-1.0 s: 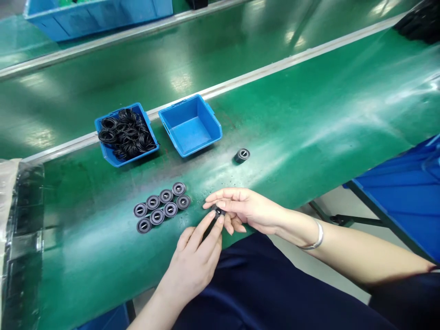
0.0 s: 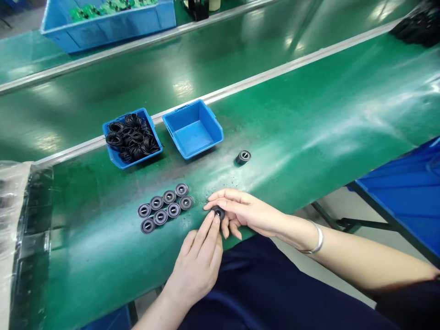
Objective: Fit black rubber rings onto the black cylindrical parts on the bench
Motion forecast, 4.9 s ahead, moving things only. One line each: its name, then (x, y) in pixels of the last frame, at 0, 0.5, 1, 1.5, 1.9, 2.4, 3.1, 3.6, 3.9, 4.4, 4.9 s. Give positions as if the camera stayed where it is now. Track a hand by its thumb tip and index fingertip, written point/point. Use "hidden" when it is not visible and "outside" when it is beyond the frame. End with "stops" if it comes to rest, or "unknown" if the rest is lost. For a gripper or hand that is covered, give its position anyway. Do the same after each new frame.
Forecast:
left hand: (215, 248)/(223, 233) (213, 245)/(222, 233) (212, 247)/(222, 234) (210, 243)/(221, 234) (212, 243)/(222, 232) (215, 245)/(222, 231) (211, 246)/(221, 239) (208, 246)/(217, 233) (207, 248)/(218, 234) (210, 247)/(218, 234) (204, 245)/(213, 233)

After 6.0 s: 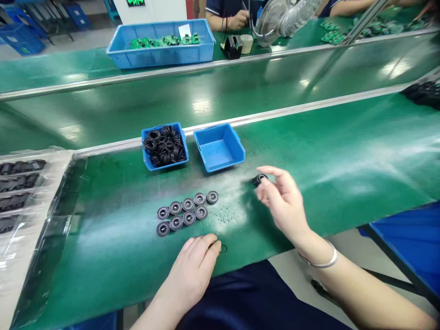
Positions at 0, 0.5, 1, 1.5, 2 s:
black cylindrical part: (260, 180) (233, 214) (226, 221) stops
thin black rubber ring: (223, 247) (225, 240) (228, 232) (225, 223) (226, 219)
left hand: (213, 254)/(220, 245) (219, 247)/(227, 243) (223, 242)/(226, 236) (221, 248)/(226, 242) (221, 254)/(229, 243)
right hand: (261, 182)/(257, 172) (243, 203)/(234, 204) (234, 230)/(240, 235) (228, 218)/(235, 223) (226, 218)/(233, 222)

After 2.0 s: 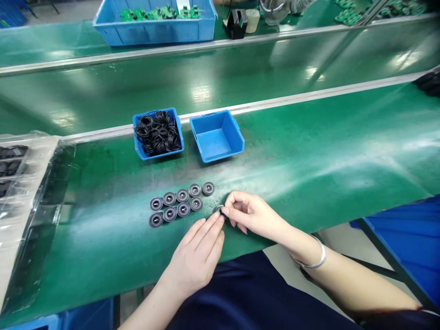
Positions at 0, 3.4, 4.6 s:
left hand: (215, 245)/(224, 234) (221, 239)/(232, 231) (219, 251)/(234, 235)
right hand: (221, 210)/(228, 214) (229, 212)/(218, 207) (228, 202)/(219, 207)

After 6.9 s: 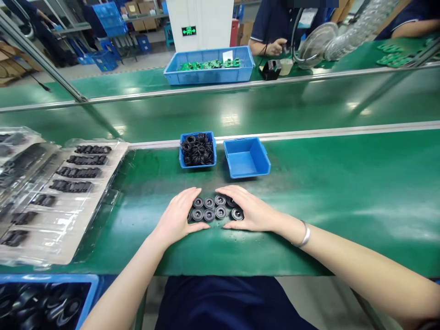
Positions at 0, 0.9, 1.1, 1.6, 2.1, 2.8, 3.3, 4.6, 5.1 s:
black cylindrical part: (236, 214) (246, 224) stops
bundle of black rubber rings: hidden hidden (208, 153) (236, 161) (279, 184) (282, 179) (278, 180) hidden (273, 186)
thin black twist tie: hidden hidden hidden (228, 130) (281, 159) (286, 166) (290, 166) (292, 176) (285, 176)
left hand: (208, 226)/(202, 190) (210, 168)/(211, 162) (215, 160)/(215, 162) (238, 143)/(231, 147) (286, 168)/(275, 170) (287, 185)/(285, 172) (287, 187)/(289, 167) (255, 189)/(268, 181) (278, 181)/(264, 177)
right hand: (226, 231)/(217, 192) (248, 203)/(242, 192) (253, 200)/(248, 193) (276, 183)/(267, 178) (297, 176)/(286, 182) (303, 170)/(289, 174) (300, 169)/(292, 185) (293, 174)/(275, 176) (297, 178)/(279, 176)

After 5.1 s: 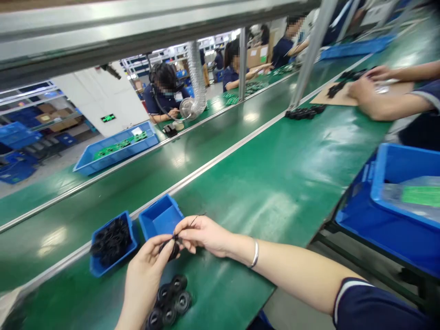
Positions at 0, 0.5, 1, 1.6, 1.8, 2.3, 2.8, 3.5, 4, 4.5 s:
bundle of black rubber rings: (173, 250) (179, 268) (179, 249) (178, 239) (163, 248) (172, 235) (174, 214) (175, 209) (174, 212) (163, 218)
thin black twist tie: (180, 233) (185, 232) (186, 230) (186, 268) (185, 255) (181, 229) (186, 213) (185, 210) (160, 206) (141, 194)
left hand: (174, 243)/(172, 239) (183, 256)/(183, 259) (175, 248)/(179, 239) (169, 240)/(176, 228) (167, 238)/(166, 230) (157, 220)/(162, 221) (149, 213)/(154, 212) (142, 208)/(146, 205) (148, 207)/(154, 206) (134, 218)/(144, 214)
right hand: (179, 236)/(176, 235) (178, 240)/(179, 239) (184, 226)/(179, 228) (183, 262)/(168, 268) (185, 260)/(171, 264) (186, 227)/(177, 226) (191, 210)/(188, 207) (189, 209)/(188, 205) (156, 204)/(158, 203) (137, 197)/(132, 200)

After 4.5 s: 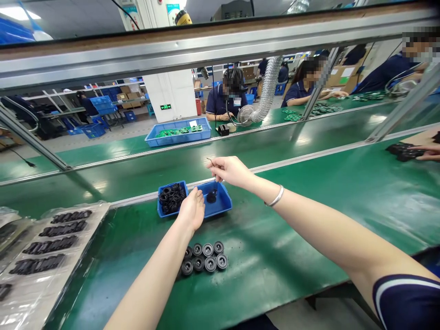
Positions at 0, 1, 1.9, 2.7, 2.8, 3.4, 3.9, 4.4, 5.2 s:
thin black twist tie: (215, 169) (217, 166) (205, 214) (206, 219) (206, 219) (204, 224) (208, 223) (211, 221) (213, 223)
left hand: (197, 186)/(201, 187) (203, 201)/(203, 196) (183, 202)/(190, 205) (208, 222)/(212, 235) (207, 224)/(212, 237) (206, 226)/(203, 245) (209, 231)/(208, 233) (209, 231)/(208, 228) (216, 234)/(213, 233)
right hand: (212, 170)/(208, 170) (216, 158)/(213, 158) (213, 198)/(207, 198) (206, 213)/(201, 211) (207, 214)/(202, 213) (209, 211)/(209, 219) (216, 205)/(215, 214) (224, 205)/(220, 212) (226, 199)/(226, 208)

